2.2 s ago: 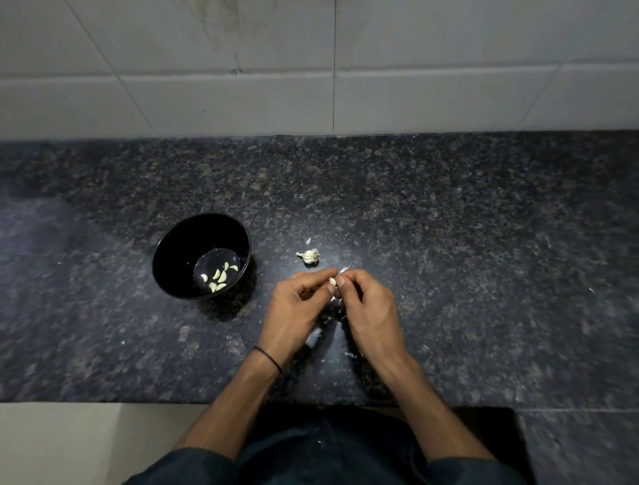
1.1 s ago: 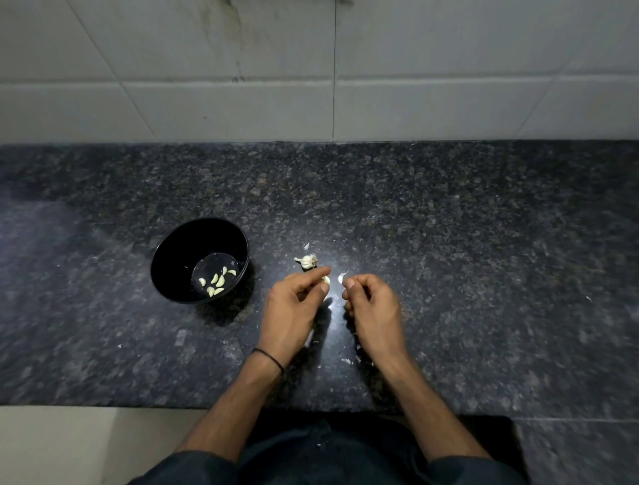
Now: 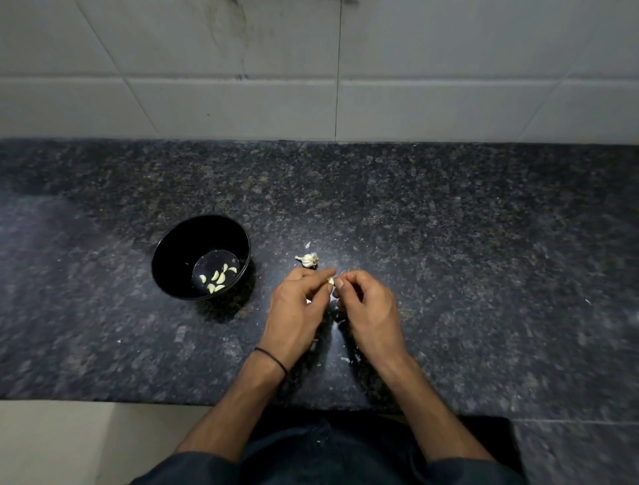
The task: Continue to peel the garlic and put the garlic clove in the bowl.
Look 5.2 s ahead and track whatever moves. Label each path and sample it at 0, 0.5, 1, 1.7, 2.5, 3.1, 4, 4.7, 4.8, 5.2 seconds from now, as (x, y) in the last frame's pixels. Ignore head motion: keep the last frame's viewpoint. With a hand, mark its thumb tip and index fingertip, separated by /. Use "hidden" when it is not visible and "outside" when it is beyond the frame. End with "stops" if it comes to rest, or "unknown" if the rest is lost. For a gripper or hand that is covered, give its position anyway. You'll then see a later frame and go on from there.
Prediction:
small garlic clove: (332, 282) (333, 286) (331, 285) (325, 289) (332, 290) (324, 285) (299, 284) stops
papery garlic skin: hidden hidden hidden hidden (341, 276) (341, 276) (342, 276) (346, 355) (345, 355) (349, 358)
left hand: (328, 284)/(334, 267) (332, 288)/(341, 273) (327, 289)/(335, 271) (322, 295)/(331, 277) (330, 298)/(335, 283) (321, 291)/(324, 278) (294, 288)/(298, 278) (288, 332)/(291, 317) (288, 341)/(290, 323) (285, 344)/(290, 323)
right hand: (341, 279)/(334, 284) (341, 281)/(335, 291) (339, 280)/(335, 296) (336, 282)/(333, 294) (339, 281)/(331, 289) (348, 283)/(335, 284) (351, 275)/(342, 263) (357, 351)/(349, 344) (353, 343)/(344, 338) (320, 295)/(313, 293)

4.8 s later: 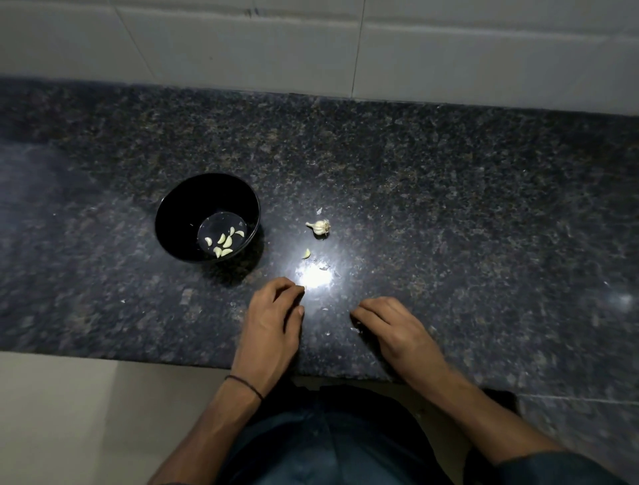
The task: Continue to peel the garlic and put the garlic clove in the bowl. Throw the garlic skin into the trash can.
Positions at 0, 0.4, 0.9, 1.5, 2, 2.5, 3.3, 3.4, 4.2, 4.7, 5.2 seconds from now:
papery garlic skin: (355, 326) (360, 329) (365, 333) (372, 339) (390, 327) (397, 332) (409, 341) (427, 356) outside outside hidden
left hand: (297, 309)/(299, 292) (295, 312)/(299, 291) (297, 312)/(301, 294) (326, 313)/(332, 303) (333, 309)/(343, 306) (327, 309)/(341, 305) (338, 307)/(348, 307) (350, 316)/(361, 317) outside outside outside
right hand: (365, 314)/(355, 309) (332, 265)/(324, 261) (386, 341)/(368, 328) (380, 326)/(372, 319) (400, 328)/(399, 318) (365, 354)/(368, 326) (414, 345)/(426, 338) (431, 364)/(442, 356) outside outside outside

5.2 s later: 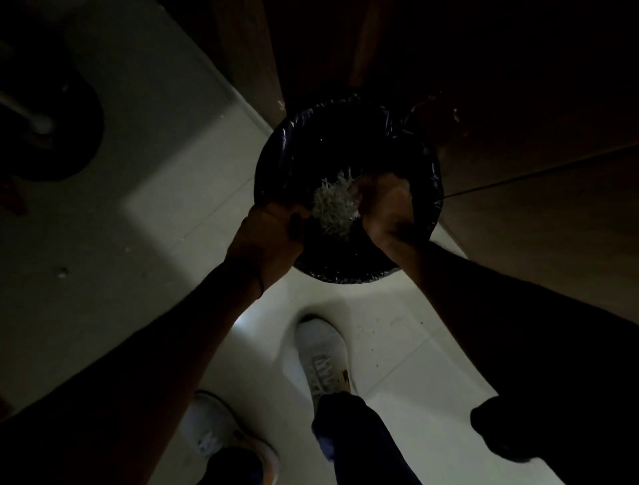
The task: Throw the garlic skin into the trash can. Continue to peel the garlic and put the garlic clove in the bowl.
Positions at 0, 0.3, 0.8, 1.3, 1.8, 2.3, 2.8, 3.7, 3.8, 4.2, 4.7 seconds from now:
left hand: (300, 222)/(308, 219) (300, 225)/(308, 224) (301, 233)/(313, 205) (276, 254)/(290, 202) unknown
right hand: (367, 193)/(356, 196) (368, 202)/(357, 198) (368, 208)/(356, 191) (389, 231)/(365, 211) unknown

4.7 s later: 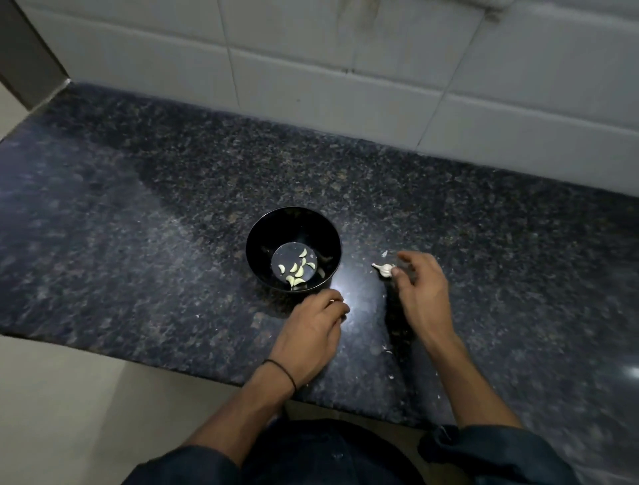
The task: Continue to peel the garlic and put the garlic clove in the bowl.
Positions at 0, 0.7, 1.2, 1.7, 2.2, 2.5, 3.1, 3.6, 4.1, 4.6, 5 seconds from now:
partial garlic bulb: (385, 270) (406, 281) (423, 290) (414, 289) (390, 285) (396, 290) (394, 285) (398, 290) (385, 286) (388, 281) (386, 278)
left hand: (341, 315)/(346, 308) (399, 291)/(400, 283) (419, 299)/(417, 283) (412, 297)/(413, 287) (388, 291)/(393, 279) (393, 294)/(399, 285) (394, 291)/(397, 284) (397, 298)/(400, 290) (393, 288)/(376, 295) (388, 274)/(381, 277) (397, 295)/(400, 283)
right hand: (397, 272)/(396, 255) (411, 291)/(416, 279) (434, 295)/(433, 283) (421, 292)/(423, 287) (425, 291)/(426, 290) (417, 289)/(410, 282) (413, 281)/(407, 282) (412, 283)/(406, 285) (422, 290)/(416, 294) (418, 294)/(409, 291) (407, 301)/(407, 294)

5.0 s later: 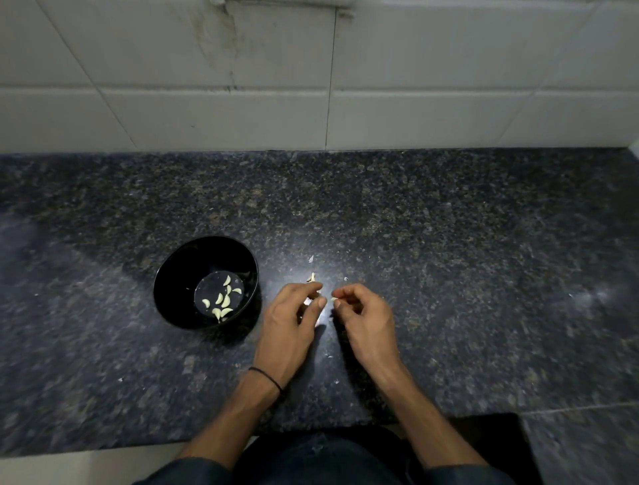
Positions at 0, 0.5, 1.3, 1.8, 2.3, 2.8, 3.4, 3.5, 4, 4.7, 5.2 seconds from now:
small garlic clove: (313, 298) (327, 305) (330, 311) (334, 310) (331, 301) (327, 311) (329, 324) (335, 320) (345, 308) (346, 319) (346, 315)
left hand: (322, 300)/(323, 287) (319, 304)/(325, 301) (325, 309)/(331, 307) (324, 308)/(331, 307) (327, 307)/(332, 302) (320, 312)/(328, 310) (329, 323)/(330, 322) (332, 317)/(332, 326) (335, 306)/(343, 321) (342, 312)/(344, 326) (337, 308)/(338, 320)
right hand: (335, 302)/(332, 296) (335, 306)/(329, 308) (333, 313)/(327, 315) (333, 313)/(332, 314) (339, 310)/(335, 319) (337, 315)/(339, 318) (336, 317)/(332, 329) (343, 311)/(340, 325) (352, 302)/(351, 312) (352, 307)/(350, 319) (351, 304)/(352, 321)

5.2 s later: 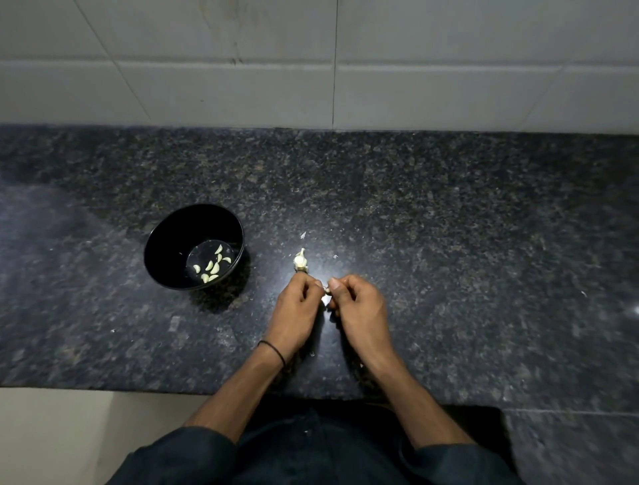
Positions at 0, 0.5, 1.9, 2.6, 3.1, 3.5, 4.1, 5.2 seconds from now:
small garlic clove: (326, 290) (322, 287) (331, 297) (325, 294) (324, 292) (327, 296) (325, 282) (320, 274)
left hand: (319, 283)/(319, 294) (320, 288)/(323, 284) (324, 292)/(329, 293) (318, 297)/(324, 292) (314, 297)/(323, 289) (319, 292)/(324, 295) (316, 284)/(320, 288) (318, 277)/(323, 281)
right hand: (333, 279)/(331, 297) (340, 282)/(336, 289) (337, 287)/(333, 299) (340, 287)/(342, 302) (331, 294)/(330, 295) (333, 287)/(330, 292) (335, 279)/(333, 282) (328, 279)/(329, 280)

